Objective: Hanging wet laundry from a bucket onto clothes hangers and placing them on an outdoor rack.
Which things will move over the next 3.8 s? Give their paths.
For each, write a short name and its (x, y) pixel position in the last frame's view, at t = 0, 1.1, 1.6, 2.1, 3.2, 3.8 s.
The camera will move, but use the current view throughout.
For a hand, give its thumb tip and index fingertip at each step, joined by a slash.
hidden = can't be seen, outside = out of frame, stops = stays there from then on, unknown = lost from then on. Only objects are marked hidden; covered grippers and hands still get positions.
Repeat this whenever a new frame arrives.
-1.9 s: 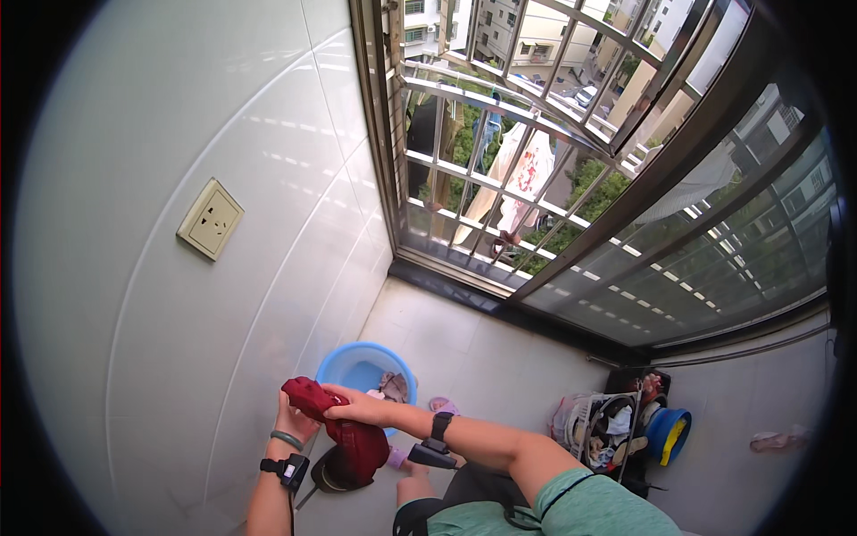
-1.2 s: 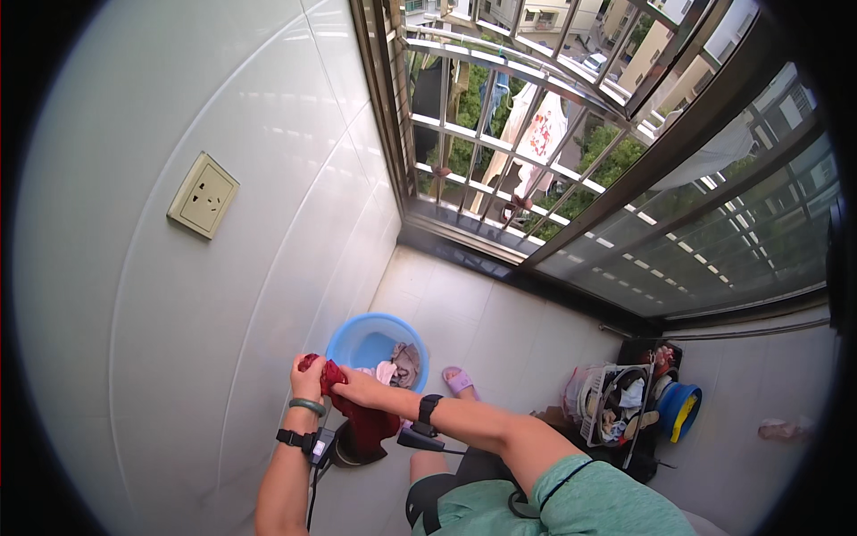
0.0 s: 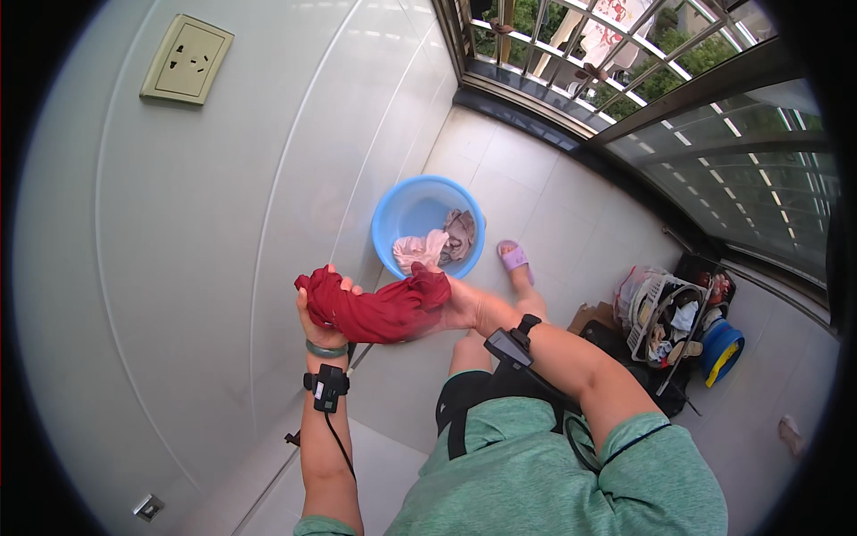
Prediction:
dark red shirt: (375, 310) (382, 276) (377, 270) (362, 316) (371, 279) (391, 266)
left hand: (296, 287)/(328, 268) (352, 272)/(327, 255) (328, 287)/(331, 272) (354, 260)/(378, 261) (354, 253)/(377, 261) (341, 252)/(346, 245)
right hand: (426, 261)/(403, 285) (418, 245)/(408, 248) (399, 230)/(398, 222) (367, 313)/(349, 295) (404, 310)/(386, 292) (424, 244)/(419, 245)

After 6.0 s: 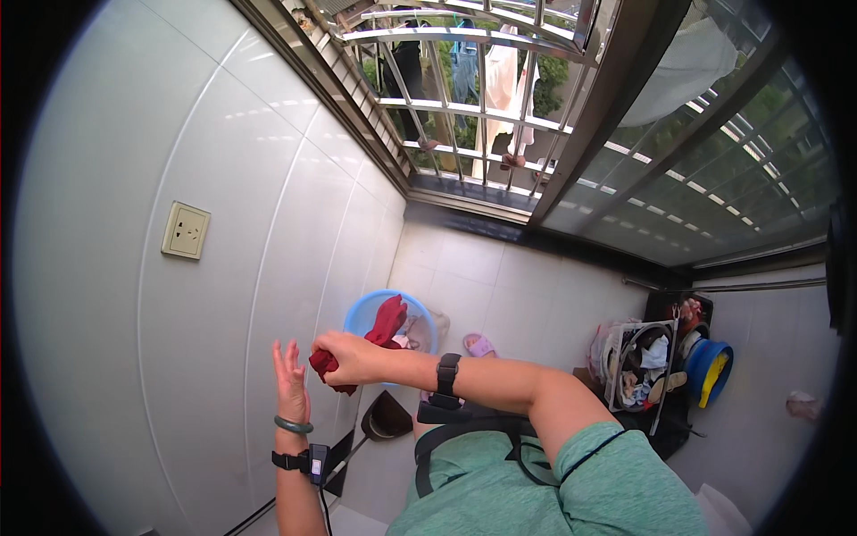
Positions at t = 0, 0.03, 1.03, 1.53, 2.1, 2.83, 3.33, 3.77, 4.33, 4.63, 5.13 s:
dark red shirt: (362, 342) (362, 341) (320, 365) (316, 388) (309, 377) (317, 364) (333, 360) (334, 361) (308, 382) (318, 394) (321, 388)
left hand: (293, 370)/(279, 339) (299, 371)/(282, 333) (312, 372)/(312, 351) (246, 364)/(277, 334) (300, 354)/(289, 354) (310, 336)/(302, 337) (320, 336)/(318, 339) (320, 339)/(316, 340) (307, 379)/(290, 359) (280, 396)/(267, 367) (271, 409)/(258, 371)
right hand: (329, 371)/(319, 347) (332, 375)/(320, 352) (336, 392)/(318, 336) (312, 390)/(299, 379) (307, 398)/(291, 371) (321, 383)/(316, 366) (333, 378)/(340, 354) (332, 381)/(341, 355) (315, 406)/(308, 374) (334, 341)/(336, 340) (351, 319)/(342, 339)

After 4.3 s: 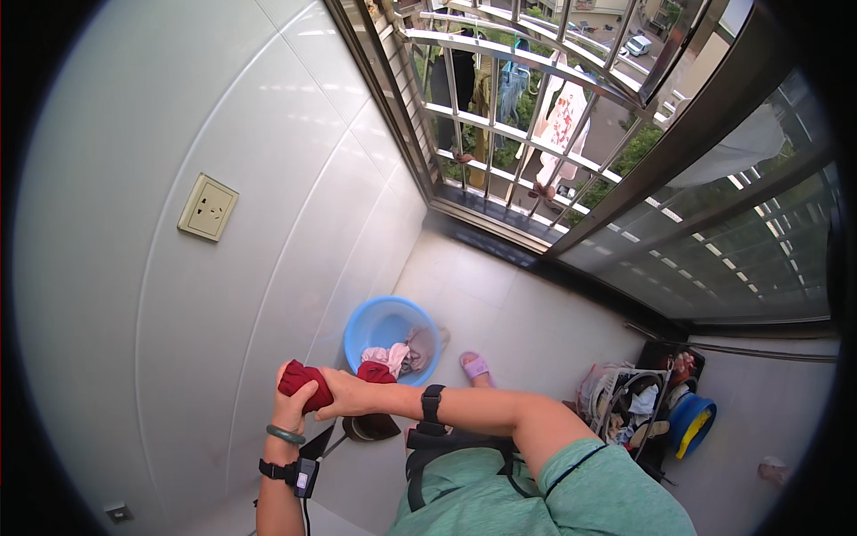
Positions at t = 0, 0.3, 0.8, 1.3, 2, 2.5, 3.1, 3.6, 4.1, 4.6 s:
dark red shirt: (315, 385) (328, 403) (331, 396) (329, 378) (319, 374) (298, 394) (301, 383) (307, 371) (322, 376) (350, 407)
left hand: (314, 382)/(297, 357) (289, 401)/(276, 365) (279, 414)/(267, 370) (300, 373)/(269, 357) (283, 383)/(296, 375) (282, 372)/(298, 381) (274, 344)/(279, 351) (279, 337)/(285, 342) (273, 356)/(290, 357) (294, 382)/(313, 378)
right hand: (319, 411)/(315, 376) (348, 348)/(348, 345) (370, 328)/(356, 346) (354, 361)/(353, 361) (328, 340)/(327, 325) (315, 453)/(303, 452) (334, 439)/(333, 436) (336, 420)/(336, 417) (362, 374)/(360, 364) (384, 408)/(389, 372)

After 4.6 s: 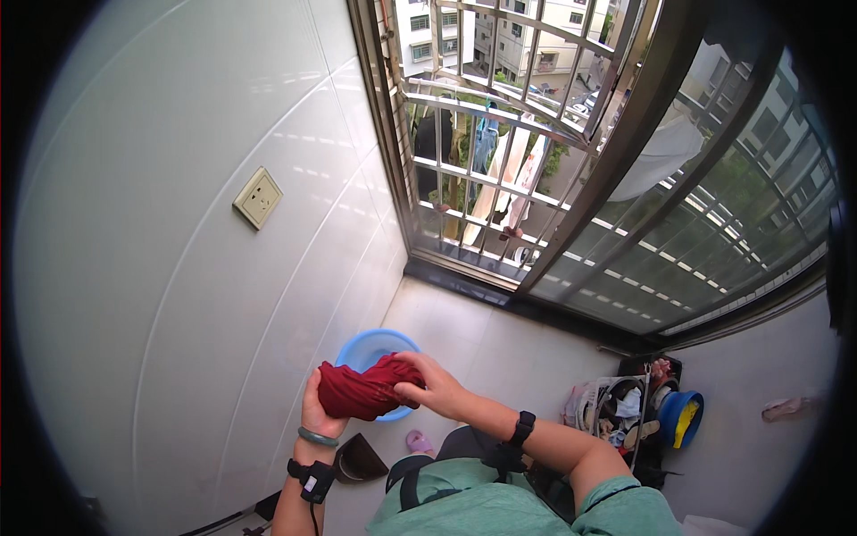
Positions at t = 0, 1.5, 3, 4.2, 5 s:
dark red shirt: (367, 389) (497, 416) (536, 405) (536, 417) (562, 392)
left hand: (313, 365)/(330, 362) (464, 456)/(476, 410) (476, 450)/(491, 440) (566, 378)/(562, 358) (503, 359)/(518, 338)
right hand: (401, 385)/(402, 356) (547, 379)/(520, 367) (581, 378)/(555, 360) (582, 366)/(576, 357) (638, 354)/(630, 350)

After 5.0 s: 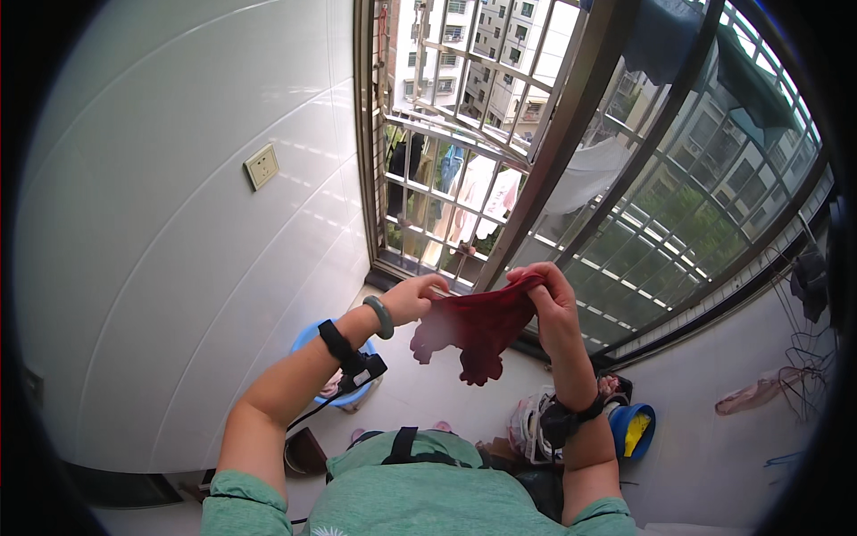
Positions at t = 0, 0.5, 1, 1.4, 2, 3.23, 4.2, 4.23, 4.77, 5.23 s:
dark red shirt: (477, 326) (463, 320) (425, 301) (398, 321) (414, 340) (522, 328) (546, 316) (545, 316) (542, 299) (551, 319)
left hand: (430, 304)/(445, 291) (439, 251)/(450, 258) (428, 235)/(438, 247) (401, 253)/(416, 262) (348, 288)/(343, 294) (468, 249)/(473, 250) (549, 252)/(553, 259) (548, 252)/(552, 258) (532, 255)/(536, 261) (548, 262)/(551, 267)
right hand: (531, 277)/(523, 272) (557, 279)/(555, 278) (450, 321)/(447, 313) (403, 316)/(395, 292) (505, 306)/(502, 307) (557, 352)/(557, 349) unknown

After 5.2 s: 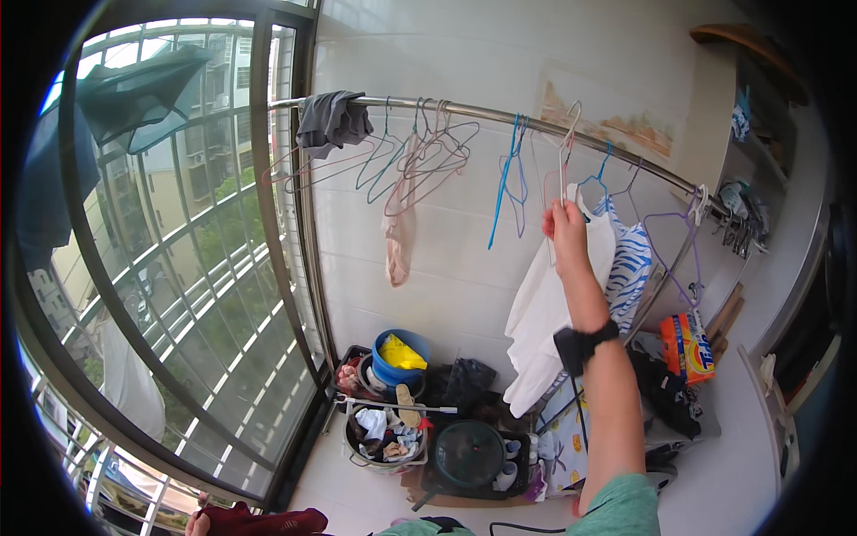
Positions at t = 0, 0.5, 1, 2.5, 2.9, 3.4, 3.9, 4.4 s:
dark red shirt: (261, 523) (252, 523) outside outside outside outside outside outside
pale pink clothes hanger: (560, 188) (453, 402) (299, 411) (223, 506) (233, 503) (214, 496) (208, 511) (207, 519)
left hand: (202, 518)/(208, 511) (204, 503)/(215, 500) (207, 524)/(214, 516) outside/(194, 530) outside outside (193, 534)/(191, 529) outside/(198, 529)
right hand: (555, 199)/(548, 205) (470, 381)/(461, 371) (341, 400)/(330, 416) (239, 480)/(249, 488) (250, 468)/(255, 472) (214, 471)/(227, 471) (202, 494)/(211, 491) (199, 507)/(209, 505)

